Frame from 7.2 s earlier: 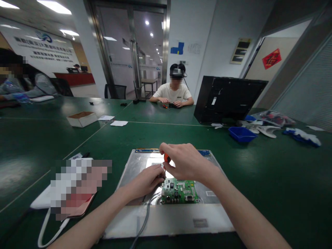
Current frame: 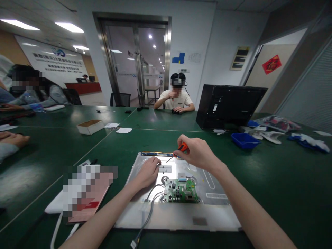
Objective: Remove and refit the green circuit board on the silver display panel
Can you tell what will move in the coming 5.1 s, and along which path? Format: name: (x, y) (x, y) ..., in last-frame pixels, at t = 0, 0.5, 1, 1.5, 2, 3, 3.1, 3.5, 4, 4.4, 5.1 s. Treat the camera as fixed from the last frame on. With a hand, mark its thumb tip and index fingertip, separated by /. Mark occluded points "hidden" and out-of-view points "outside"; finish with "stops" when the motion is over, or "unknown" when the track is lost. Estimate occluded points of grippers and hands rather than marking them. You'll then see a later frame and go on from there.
orange and black screwdriver: (179, 150) (193, 160) (192, 164) (192, 165) (189, 160) (180, 157) (180, 158) (182, 160) (182, 163) (183, 164) (177, 172)
left hand: (158, 167)/(161, 166) (159, 165)/(162, 164) (161, 172)/(163, 169) (161, 167)/(164, 166) (163, 179)/(165, 180) (167, 199)/(168, 198) (167, 198)/(168, 198) stops
right hand: (176, 152)/(180, 147) (196, 158)/(196, 159) (195, 162)/(192, 163) (194, 163)/(191, 163) (191, 161)/(191, 161) (174, 163)/(180, 157) (174, 164)/(180, 158) (178, 167)/(182, 160) (179, 169)/(182, 162) (184, 172)/(184, 161) (174, 183)/(174, 170)

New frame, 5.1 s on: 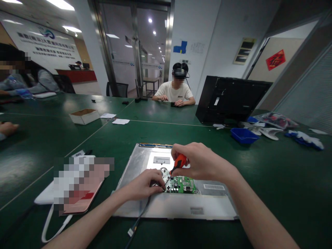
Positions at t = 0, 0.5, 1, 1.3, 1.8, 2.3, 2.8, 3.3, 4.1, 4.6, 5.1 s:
orange and black screwdriver: (177, 165) (174, 168) stops
left hand: (162, 190)/(166, 191) (163, 191)/(166, 191) (165, 191)/(166, 191) (164, 192)/(166, 191) (163, 190)/(165, 191) (163, 190)/(165, 190) (163, 191)/(165, 191) (162, 191)/(165, 191) (163, 190)/(163, 190) (161, 190)/(163, 190) (163, 189)/(158, 193)
right hand: (174, 176)/(175, 162) (172, 176)/(171, 167) (170, 178)/(170, 171) (166, 172)/(167, 167) (168, 173)/(166, 168) (170, 174)/(168, 170) (172, 174)/(169, 170) (172, 173)/(170, 169) (168, 173)/(171, 167) (167, 173)/(170, 169) (171, 173)/(169, 168)

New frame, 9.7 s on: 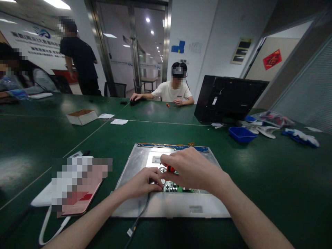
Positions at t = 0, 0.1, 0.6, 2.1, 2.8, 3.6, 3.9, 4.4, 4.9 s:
right hand: (165, 174)/(169, 170) (167, 176)/(169, 172) (168, 173)/(170, 168) (167, 178)/(168, 174) (170, 179)/(170, 175) (166, 175)/(168, 172) (168, 181)/(167, 176) stops

